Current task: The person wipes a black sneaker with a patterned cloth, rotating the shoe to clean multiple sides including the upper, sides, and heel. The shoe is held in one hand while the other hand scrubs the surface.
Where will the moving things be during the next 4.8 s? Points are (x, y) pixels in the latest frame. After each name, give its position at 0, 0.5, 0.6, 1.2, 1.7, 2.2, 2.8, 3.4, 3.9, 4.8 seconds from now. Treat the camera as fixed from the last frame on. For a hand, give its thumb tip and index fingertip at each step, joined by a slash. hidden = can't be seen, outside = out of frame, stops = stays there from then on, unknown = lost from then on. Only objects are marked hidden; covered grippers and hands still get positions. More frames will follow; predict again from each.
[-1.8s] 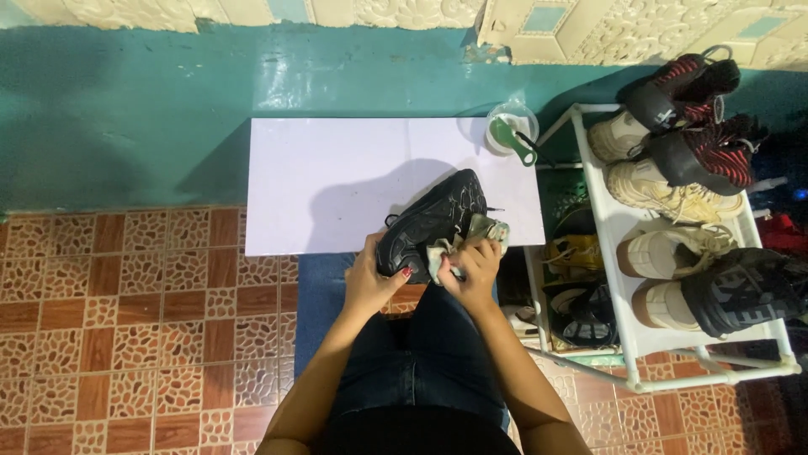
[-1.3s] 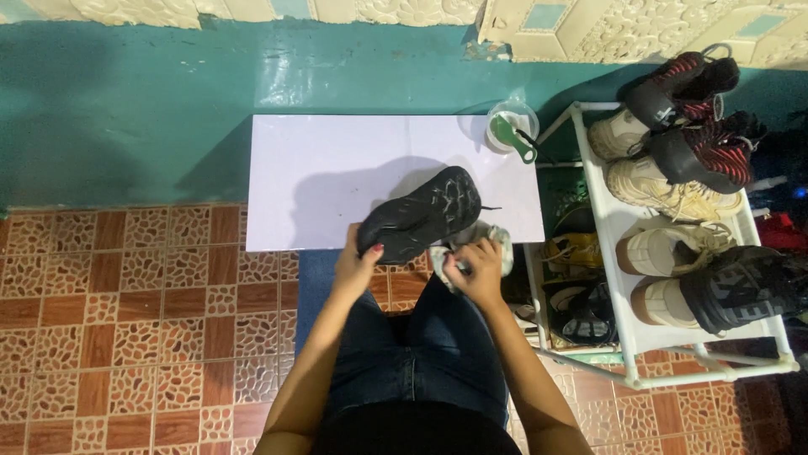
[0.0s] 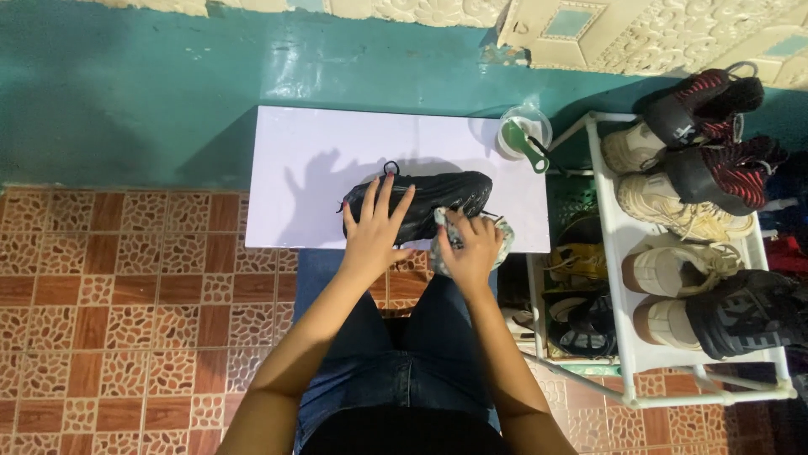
black sneaker: (418, 205) (418, 198) (419, 197) (418, 191) stops
patterned cloth: (476, 236) (476, 224) (472, 232) (482, 223) (474, 230) (469, 239) (472, 238) (472, 239) (469, 245) (490, 225)
left hand: (407, 250)/(414, 188) (396, 241)/(411, 178) (397, 237)/(410, 178) stops
right hand: (441, 230)/(447, 218) (436, 209)/(437, 209) (427, 221)/(426, 224) (432, 216)/(432, 214) (424, 226)/(426, 228) (422, 232)/(421, 235) (423, 233)/(425, 237) (427, 222)/(425, 219) (434, 232)/(431, 229) (450, 197)/(450, 195)

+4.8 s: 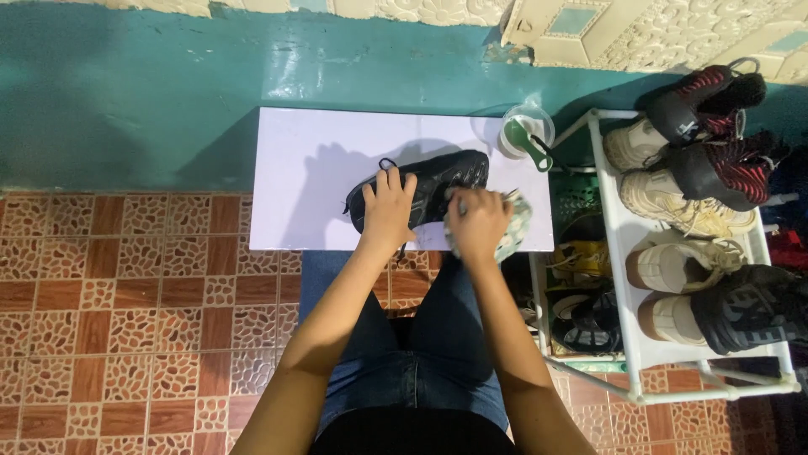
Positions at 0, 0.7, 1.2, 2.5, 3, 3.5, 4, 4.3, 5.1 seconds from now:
patterned cloth: (496, 225) (499, 210) (498, 207) (461, 265) (481, 230) (503, 210) (488, 223) (496, 215) (496, 219)
right hand: (456, 197)/(456, 195) (461, 181)/(459, 179) (457, 178)/(458, 177) (422, 243)/(424, 241) (438, 214)/(435, 211) (448, 196)/(443, 202) (446, 197)/(458, 193) (452, 192)/(452, 193) (443, 207)/(444, 207)

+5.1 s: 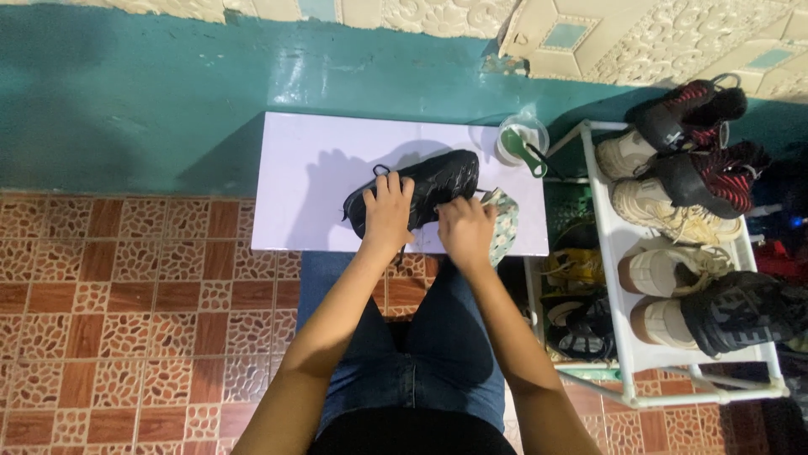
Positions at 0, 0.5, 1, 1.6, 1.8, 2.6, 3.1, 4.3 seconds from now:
black sneaker: (413, 193) (412, 196) (415, 202) (403, 203) (396, 213) (395, 226) (393, 226) (397, 232)
patterned cloth: (494, 224) (481, 228) (465, 242) (465, 247) (498, 247) (413, 209) (414, 203) (446, 175)
left hand: (405, 238)/(404, 185) (403, 241)/(403, 188) (409, 239)/(424, 183) (413, 235)/(425, 176) (406, 247)/(410, 183) (423, 261)/(401, 238) (418, 260)/(401, 215) (422, 261)/(403, 216)
right hand: (442, 211)/(443, 212) (443, 210)/(446, 213) (452, 254)/(493, 229) (480, 264)/(486, 250) (524, 266)/(531, 253) (421, 205)/(437, 181) (423, 192)/(437, 179) (457, 163)/(457, 163)

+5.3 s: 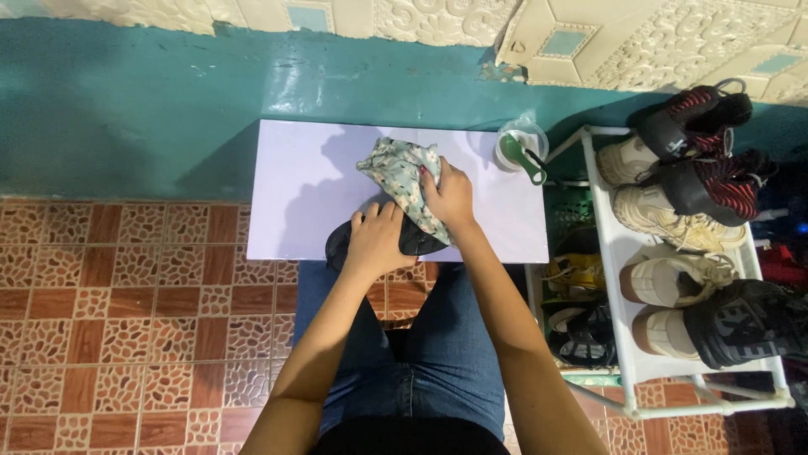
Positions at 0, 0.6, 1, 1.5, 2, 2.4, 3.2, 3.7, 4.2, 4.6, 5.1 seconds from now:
patterned cloth: (408, 181) (410, 185) (419, 168) (401, 198) (427, 163) (410, 194) (422, 177) (405, 191) (438, 164) (424, 187) (434, 158)
left hand: (417, 260)/(397, 213) (420, 261)/(399, 223) (414, 261)/(400, 206) (418, 262)/(392, 248) (411, 262)/(400, 208) (416, 261)/(394, 222) (414, 259)/(398, 202) (422, 257)/(395, 220) (416, 256)/(399, 202) stops
right hand: (423, 172)/(434, 159) (427, 182)/(441, 169) (439, 173)/(455, 152) (416, 196)/(432, 177) (444, 153)/(449, 159) (418, 195)/(437, 175) (439, 164)/(442, 172) (416, 187)/(433, 179) (453, 157)/(452, 175) (441, 184)/(444, 174) (447, 157)/(456, 175)

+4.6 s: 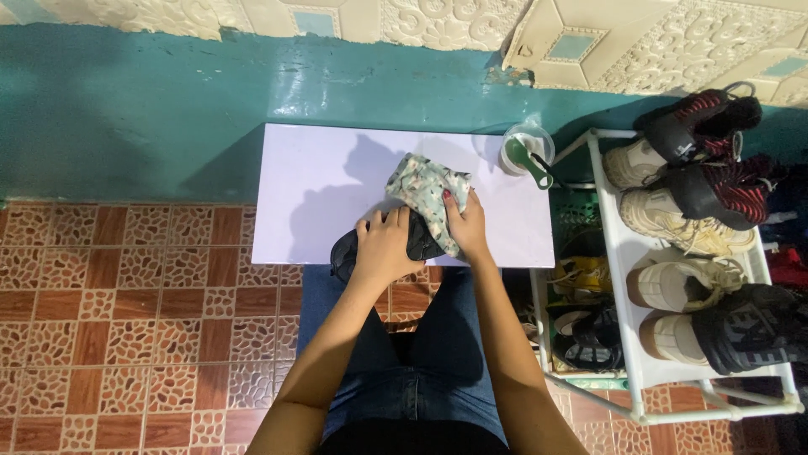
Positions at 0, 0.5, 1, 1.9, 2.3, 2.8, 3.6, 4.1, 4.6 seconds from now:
patterned cloth: (429, 193) (438, 164) (414, 189) (423, 184) (437, 165) (431, 182) (446, 172) (456, 173) (454, 207)
right hand: (447, 191)/(449, 180) (452, 163)/(461, 181) (426, 192)/(441, 177) (439, 200)/(448, 187) (452, 175)/(463, 168) (443, 202)/(454, 193) (458, 183)/(466, 185) (471, 182)/(475, 182) (466, 220)/(468, 221)

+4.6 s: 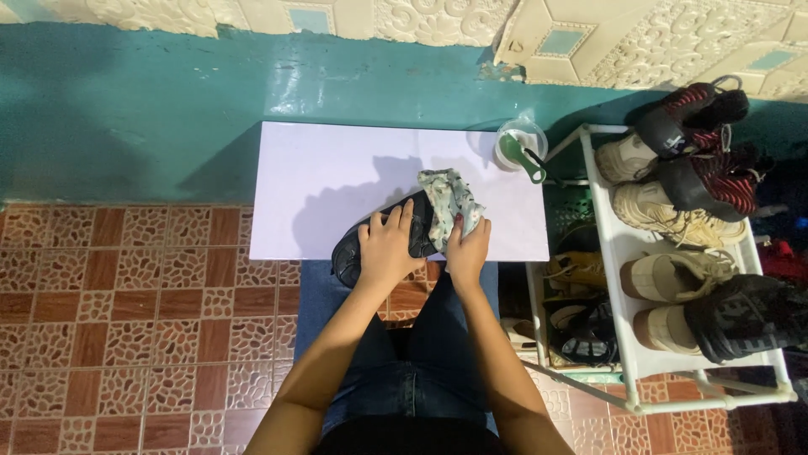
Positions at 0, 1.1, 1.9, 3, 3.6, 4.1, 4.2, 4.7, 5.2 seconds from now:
black sneaker: (393, 238) (391, 262) (398, 233) (404, 250) (408, 236) (407, 242) stops
patterned cloth: (451, 207) (453, 224) (367, 257) (456, 181) (389, 212) (447, 187) (381, 221) (477, 173) (462, 217)
left hand: (421, 262)/(409, 201) (388, 297)/(370, 223) (379, 281)/(348, 247) (377, 263)/(348, 235) (393, 283)/(362, 230) (390, 281)/(366, 232) (389, 281)/(364, 236) (393, 283)/(369, 232) (395, 279)/(369, 230)
right hand: (463, 220)/(465, 221) (469, 230)/(479, 218) (378, 279)/(393, 259) (469, 201)/(481, 196) (408, 238)/(423, 219) (455, 210)/(476, 201) (399, 244)/(413, 226) (489, 190)/(505, 184) (487, 232)/(491, 203)

